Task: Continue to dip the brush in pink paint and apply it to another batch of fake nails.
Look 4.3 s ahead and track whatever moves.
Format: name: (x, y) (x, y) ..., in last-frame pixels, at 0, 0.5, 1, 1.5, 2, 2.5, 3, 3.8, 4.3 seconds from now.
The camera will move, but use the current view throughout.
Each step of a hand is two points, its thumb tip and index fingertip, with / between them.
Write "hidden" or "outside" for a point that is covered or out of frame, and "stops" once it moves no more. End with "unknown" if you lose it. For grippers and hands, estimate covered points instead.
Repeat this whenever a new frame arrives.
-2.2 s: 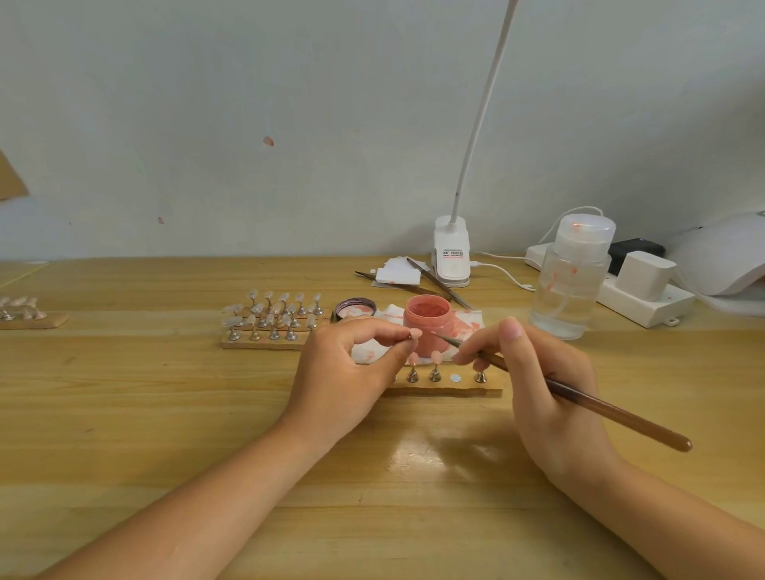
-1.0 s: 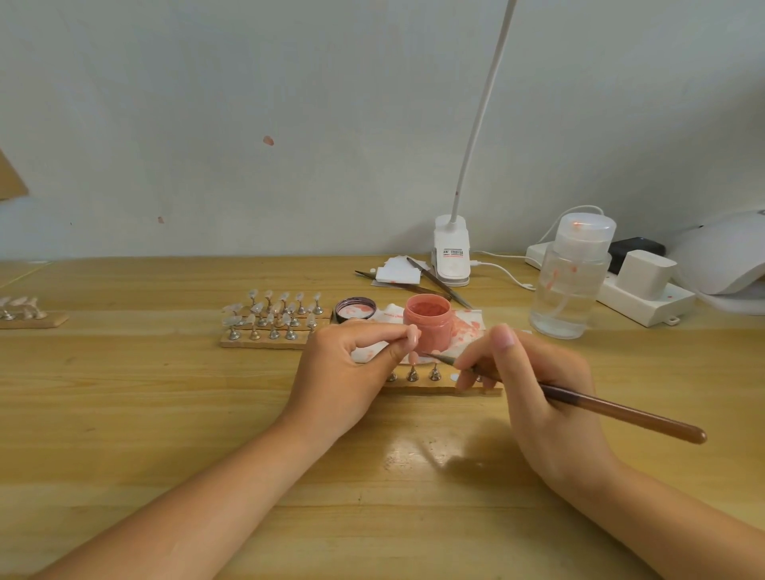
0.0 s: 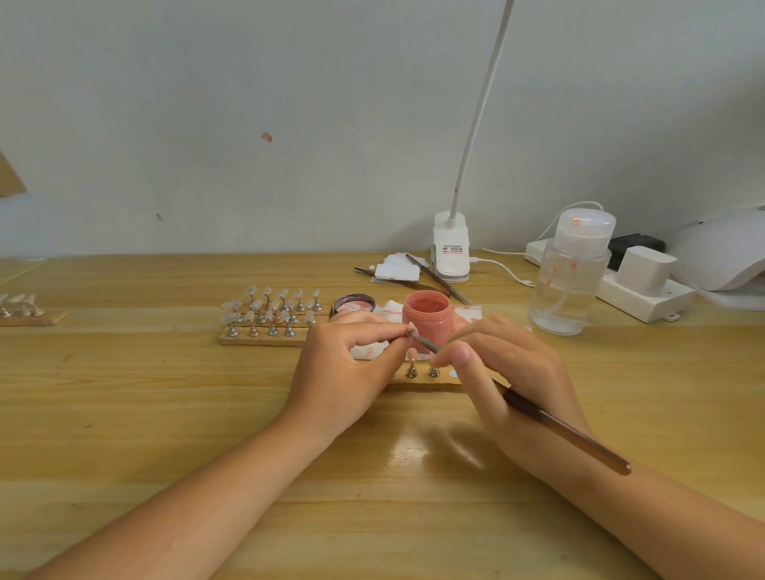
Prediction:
brown-handled nail brush: (522, 404) (541, 406) (561, 378) (493, 378) (523, 371) (535, 368) (545, 357) (498, 387) (539, 268)
fake nail on metal stand: (410, 331) (413, 334) (415, 335) (431, 351) (457, 363) stops
fake nail on metal stand: (483, 367) (483, 367) (483, 367) (483, 367) (483, 367) (483, 367) (486, 361) (439, 345) (412, 323)
left hand: (405, 338)/(419, 320) (409, 338)/(428, 332) (428, 341)/(437, 331) (444, 362)/(462, 344) (437, 376)/(423, 334) (428, 380)/(421, 343) (428, 380)/(422, 341) (438, 352)/(432, 329) (406, 335)/(419, 329)
right hand: (457, 332)/(431, 361) (478, 323)/(442, 360) (504, 304)/(455, 332) (413, 363)/(434, 340) (449, 356)/(463, 342) (465, 363)/(477, 344) (476, 350)/(487, 333) (418, 358)/(440, 333) (477, 232)/(451, 258)

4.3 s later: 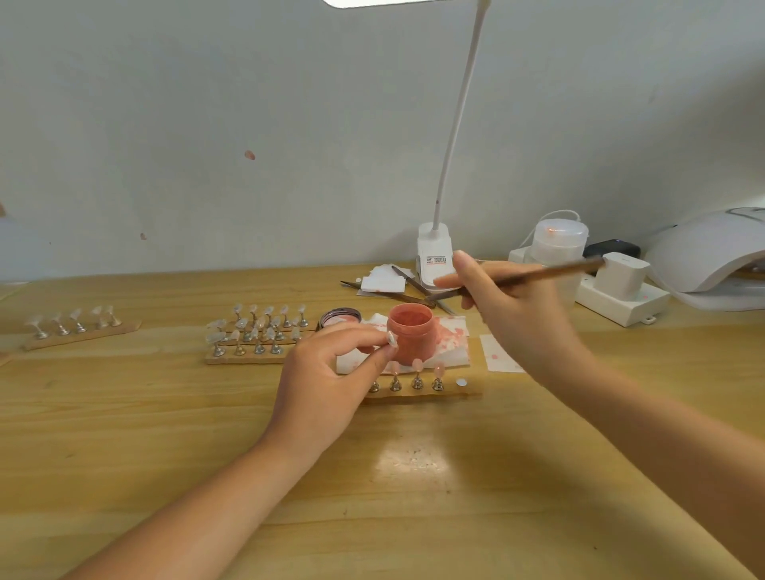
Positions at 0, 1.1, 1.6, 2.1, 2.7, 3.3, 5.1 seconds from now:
brown-handled nail brush: (514, 281) (489, 257) (532, 324) (514, 398) (524, 396) (515, 392) (503, 399)
right hand: (453, 248)/(430, 273) (441, 248)/(462, 274) (465, 277)/(449, 290) (436, 335)/(417, 367) (469, 326)/(427, 370) (463, 322)/(424, 359) (441, 334)/(415, 363)

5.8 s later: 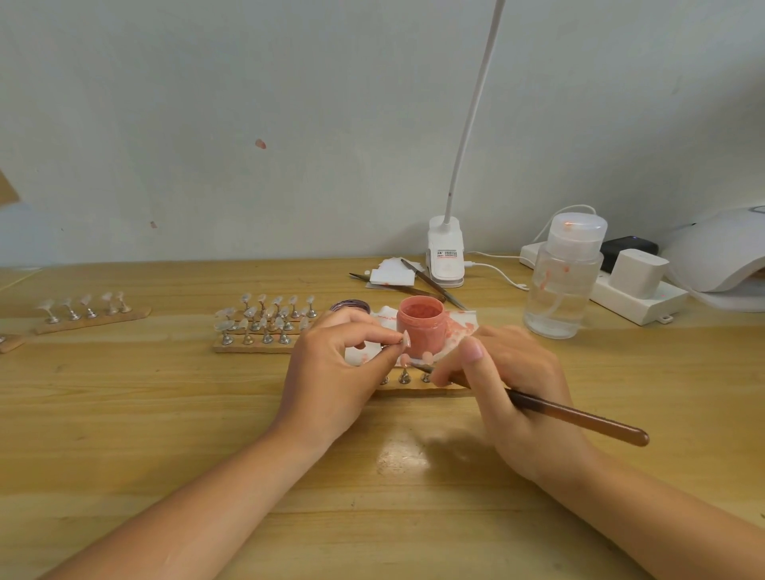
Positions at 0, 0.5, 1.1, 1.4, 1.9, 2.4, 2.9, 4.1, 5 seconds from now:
brown-handled nail brush: (526, 401) (514, 398) (520, 397) (525, 394) (523, 385) (536, 389) (529, 387) (514, 393) (488, 372)
fake nail on metal stand: (404, 340) (404, 340) (405, 339) (405, 339) (405, 341) (403, 343) (399, 335) (403, 335) (423, 350)
left hand: (402, 346)/(410, 335) (402, 347)/(411, 337) (403, 346)/(409, 336) (403, 345)/(411, 335) (406, 344)/(411, 336) (405, 344)/(410, 338) (400, 339)/(410, 324) (402, 340)/(415, 321) (439, 368)/(448, 347)
right hand: (469, 326)/(430, 370) (456, 330)/(425, 363) (457, 329)/(427, 367) (463, 326)/(433, 372) (471, 319)/(431, 355) (477, 323)/(434, 371) (476, 320)/(432, 353) (456, 322)/(421, 351) (411, 354)/(430, 340)

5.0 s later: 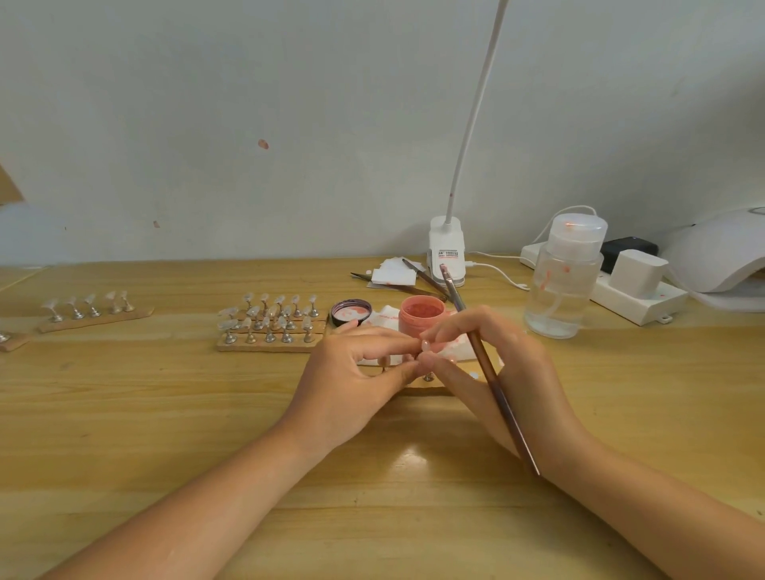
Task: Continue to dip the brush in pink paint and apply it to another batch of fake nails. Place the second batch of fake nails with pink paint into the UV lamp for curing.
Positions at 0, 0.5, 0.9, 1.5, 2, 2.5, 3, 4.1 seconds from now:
brown-handled nail brush: (489, 371) (537, 365) (540, 361) (487, 336) stops
fake nail on metal stand: (450, 374) (450, 374) (450, 374) (461, 357) outside outside outside outside
fake nail on metal stand: (424, 349) (475, 367) (475, 371) (478, 355) (762, 284) outside outside hidden
wooden nail holder strip: (427, 383) (427, 383) (431, 381) (438, 368) (737, 300) outside outside outside
left hand: (441, 367)/(450, 346) (420, 388)/(401, 334) (413, 392)/(402, 350) (415, 379)/(395, 341) (694, 342)/(620, 282) outside outside outside
right hand: (412, 353)/(431, 339) (468, 361)/(478, 347) (490, 342)/(476, 339) (512, 335)/(491, 328) (638, 348)/(655, 369) outside outside outside

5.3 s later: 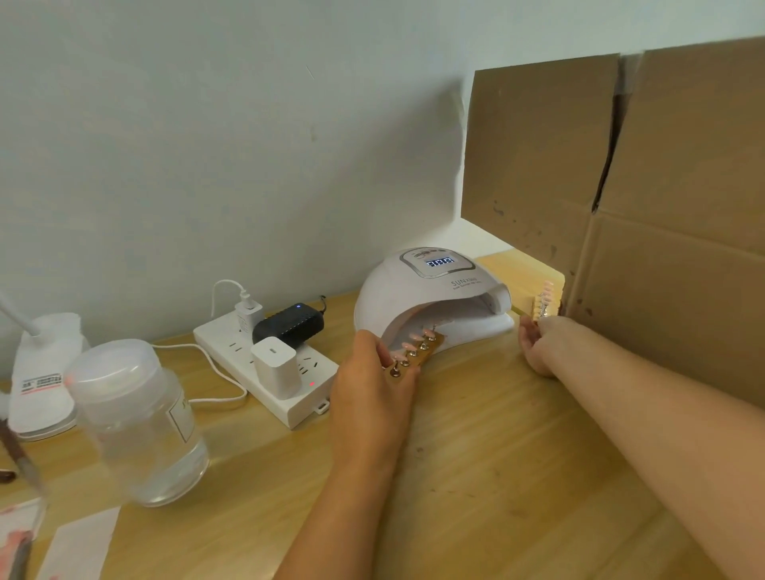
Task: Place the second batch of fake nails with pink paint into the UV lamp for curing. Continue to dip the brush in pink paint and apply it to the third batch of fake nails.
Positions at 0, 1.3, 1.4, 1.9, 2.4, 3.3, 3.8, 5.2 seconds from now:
brown-handled nail brush: (20, 562) (20, 562) (20, 562) (20, 562) (20, 562) (20, 562) (20, 562) outside
wooden nail holder strip: (414, 355) (445, 324) (439, 323) (436, 322) (437, 321) (437, 321) (437, 321) hidden
left hand: (415, 362)/(389, 360) (423, 353)/(405, 325) (417, 349)/(400, 321) (413, 346)/(393, 309) (408, 361)/(381, 303) unknown
right hand: (533, 320)/(526, 315) (449, 326)/(446, 327) (448, 318)/(443, 325) (438, 314)/(438, 330) (443, 245)/(418, 242) (403, 263)/(356, 283) unknown

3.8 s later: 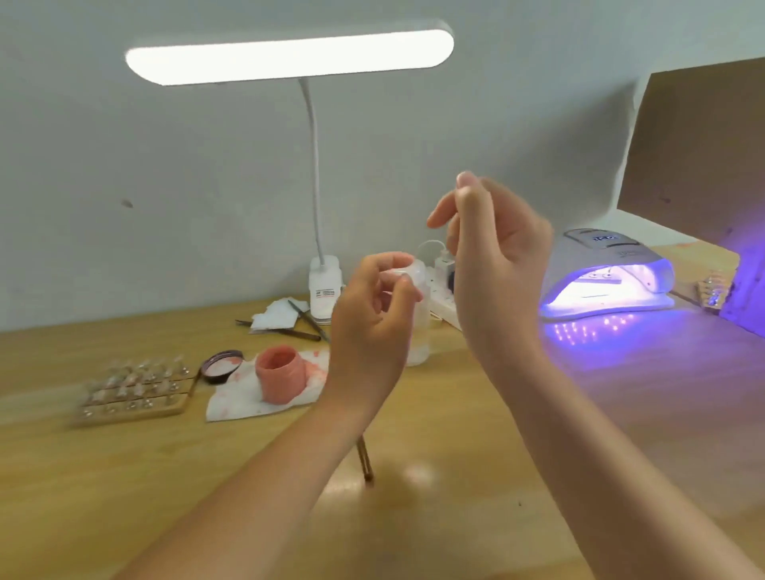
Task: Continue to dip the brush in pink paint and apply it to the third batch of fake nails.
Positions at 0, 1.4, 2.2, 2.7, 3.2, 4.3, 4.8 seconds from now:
brown-handled nail brush: (361, 448) (327, 355) (359, 398) (371, 373) (312, 300) (337, 301) (337, 326)
wooden nail holder strip: (132, 413) (126, 417) (156, 475) (264, 433) stops
fake nail on metal stand: hidden (86, 410) (121, 458) (236, 422) (234, 416) stops
left hand: (398, 282)/(414, 274) (99, 426)/(68, 389) (137, 488)/(138, 464) (256, 437)/(250, 417) (252, 426)/(241, 414) (245, 420)/(236, 424) (242, 422)/(239, 421)
right hand: (462, 183)/(440, 240) (325, 368)/(302, 345) (317, 355)/(320, 383) (327, 338)/(313, 363) (259, 299)/(295, 320) (299, 298)/(319, 315) (285, 295)/(296, 328)

